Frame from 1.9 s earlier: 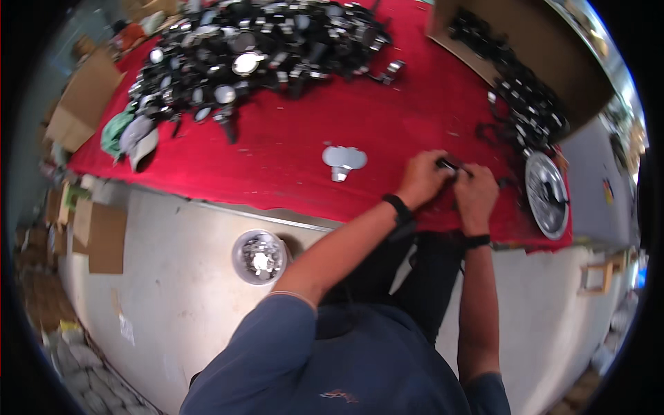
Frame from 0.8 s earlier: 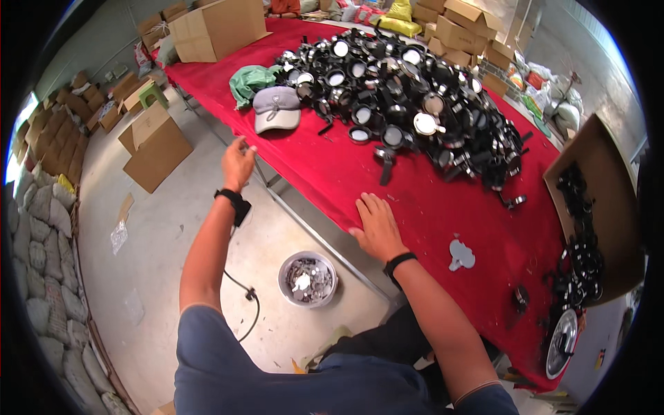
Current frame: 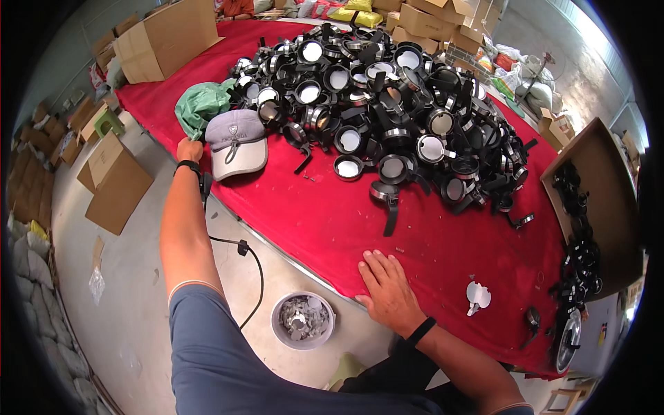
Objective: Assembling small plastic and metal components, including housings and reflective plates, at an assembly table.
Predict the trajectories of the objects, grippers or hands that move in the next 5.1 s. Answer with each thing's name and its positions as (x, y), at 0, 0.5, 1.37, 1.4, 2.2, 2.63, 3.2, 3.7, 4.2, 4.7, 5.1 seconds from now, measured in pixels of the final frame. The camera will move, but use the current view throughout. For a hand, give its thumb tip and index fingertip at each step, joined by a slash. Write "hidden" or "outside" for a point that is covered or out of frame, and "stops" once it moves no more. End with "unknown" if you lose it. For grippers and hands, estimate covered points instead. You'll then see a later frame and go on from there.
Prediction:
green woven bag: (201, 106) (202, 120) (202, 122) (201, 122) (195, 136) (200, 128) (205, 115) (190, 123) (151, 138) (231, 245) (564, 295)
left hand: (201, 140)/(200, 137) (209, 156)/(214, 156) (198, 140)/(185, 129) (199, 143)/(188, 132) (196, 150)/(185, 130) (196, 150)/(201, 135) (182, 128)/(183, 122) (160, 149)/(167, 135) (128, 170)/(136, 153) (150, 264)/(167, 218) (451, 302)/(488, 269)

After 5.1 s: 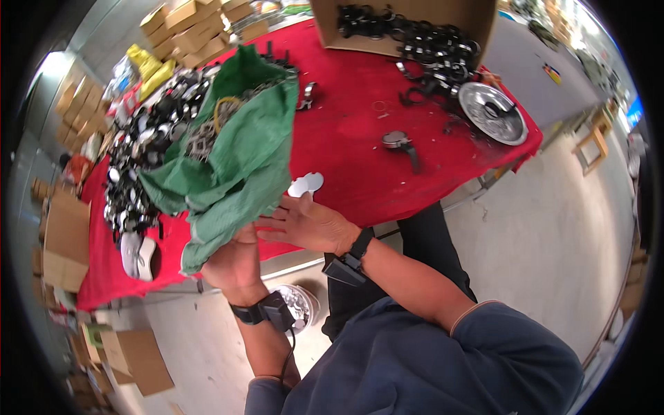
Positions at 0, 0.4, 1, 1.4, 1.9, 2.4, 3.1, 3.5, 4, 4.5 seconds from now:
green woven bag: (230, 150) (464, 122) (505, 160) (480, 126) (415, 129) (424, 107) (416, 123) (445, 70) (414, 132) (431, 71)
black ring housing with handle: (399, 144) hidden hidden hidden (317, 155) (321, 163) stops
left hand: (187, 240)/(196, 200) (369, 162)/(395, 152) (434, 156)/(417, 122) (367, 162)/(375, 141) (327, 175)/(324, 150) (319, 187)/(310, 156) (338, 199)/(335, 175) (345, 199)/(342, 180) (356, 205)/(354, 188) (361, 208)/(359, 193)
right hand: (300, 195)/(259, 199) (462, 142)/(429, 113) (517, 173)/(508, 160) (519, 124)/(509, 114) (414, 116)/(410, 84) (422, 90)/(419, 57) (419, 107)/(414, 76) (450, 43)/(443, 14) (415, 115)/(410, 82) (432, 39)/(427, 12)

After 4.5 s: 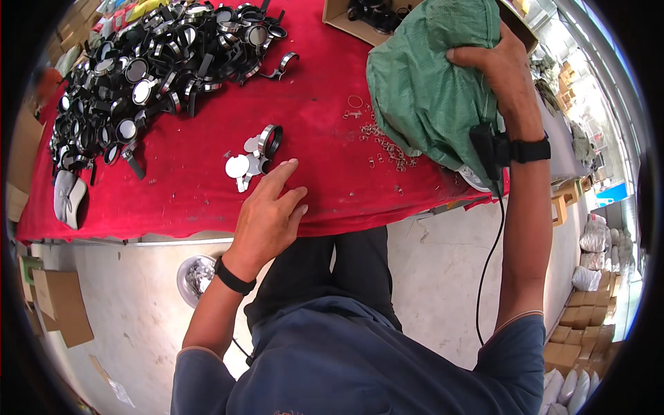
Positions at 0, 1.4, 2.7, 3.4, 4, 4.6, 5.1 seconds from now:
green woven bag: (434, 88) (400, 114) (473, 127) (409, 162) (400, 163) (408, 172) (415, 177)
left hand: (299, 209)/(302, 192) (295, 213)/(297, 196) (392, 112)/(417, 111) (464, 110)/(446, 112) (434, 48)/(431, 51) (425, 118)/(396, 110) (390, 141)/(384, 140)
right hand: (452, 57)/(459, 27) (413, 95)/(425, 61) (527, 136)/(514, 112) (422, 158)/(411, 137) (405, 172)/(396, 151) (397, 173)/(391, 152) unknown

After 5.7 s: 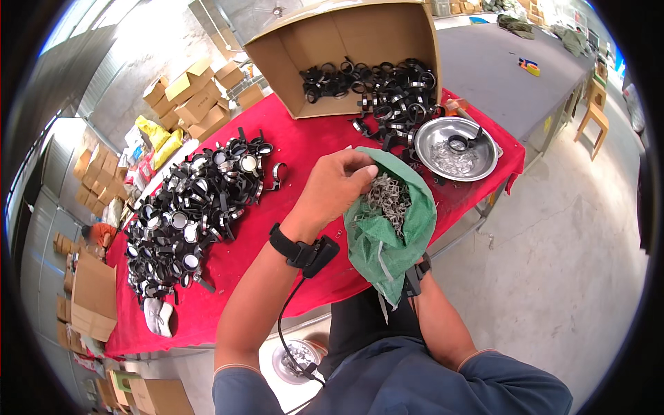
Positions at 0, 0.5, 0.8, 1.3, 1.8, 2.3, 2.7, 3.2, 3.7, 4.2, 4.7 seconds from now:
green woven bag: (390, 220) (400, 217) (392, 228) (381, 241) (381, 242) (380, 243) (379, 243) (432, 212) (466, 190) (429, 233) (396, 230)
left hand: (371, 167)/(373, 164) (349, 190)/(364, 168) (339, 197)/(348, 174) (337, 194)/(328, 199) (337, 227)/(347, 200) (351, 210)/(351, 205) (346, 195)/(344, 188) (301, 147)/(304, 147) (336, 192)/(326, 171) (381, 313)/(396, 176) (360, 246)/(356, 217)

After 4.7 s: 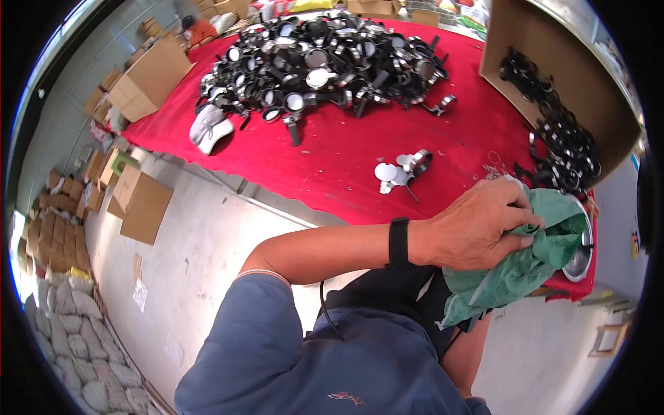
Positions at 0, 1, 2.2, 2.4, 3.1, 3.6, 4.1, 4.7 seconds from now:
green woven bag: (519, 254) (235, 122) hidden hidden (185, 120) stops
black ring housing with handle: (419, 164) (419, 164) (419, 164) (419, 164) (419, 164) (419, 164) (419, 164) (431, 175)
left hand: (515, 248)/(537, 227) (196, 58)/(202, 72) (257, 38)/(250, 38) (281, 28)/(273, 30) (371, 104)/(377, 96) (397, 154)/(405, 141) (396, 135)/(404, 127) (383, 172)/(386, 160)
right hand: (399, 209)/(364, 206) (362, 237)/(338, 248) (300, 212)/(301, 186) (301, 213)/(307, 182) (381, 255)/(384, 245) (488, 245)/(491, 235) (475, 218)/(480, 207) (422, 202)/(428, 200)

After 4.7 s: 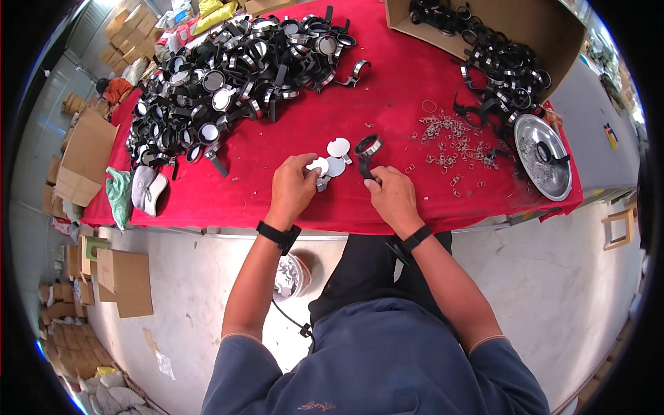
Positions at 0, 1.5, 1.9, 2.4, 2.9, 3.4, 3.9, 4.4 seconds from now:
black ring housing with handle: (367, 150) (391, 155) (409, 152) (392, 156) (395, 159) (396, 162) (377, 161) (383, 158)
round reflective plate: (338, 147) hidden hidden (388, 154) (392, 155) (393, 157) (377, 153) (387, 151)
left hand: (316, 169)/(315, 154) (377, 142)/(372, 127) (402, 153)/(394, 139) (397, 163)/(381, 141) (397, 166)/(385, 145) (388, 166)/(385, 152) (367, 164)/(364, 142) (385, 180)/(384, 148)
right hand: (368, 183)/(373, 177) (441, 189)/(440, 186) (457, 185)/(460, 177) (407, 154)/(409, 148) (408, 161)/(409, 156) (401, 158)/(405, 162) (385, 154)/(380, 172) (456, 188)/(458, 186)

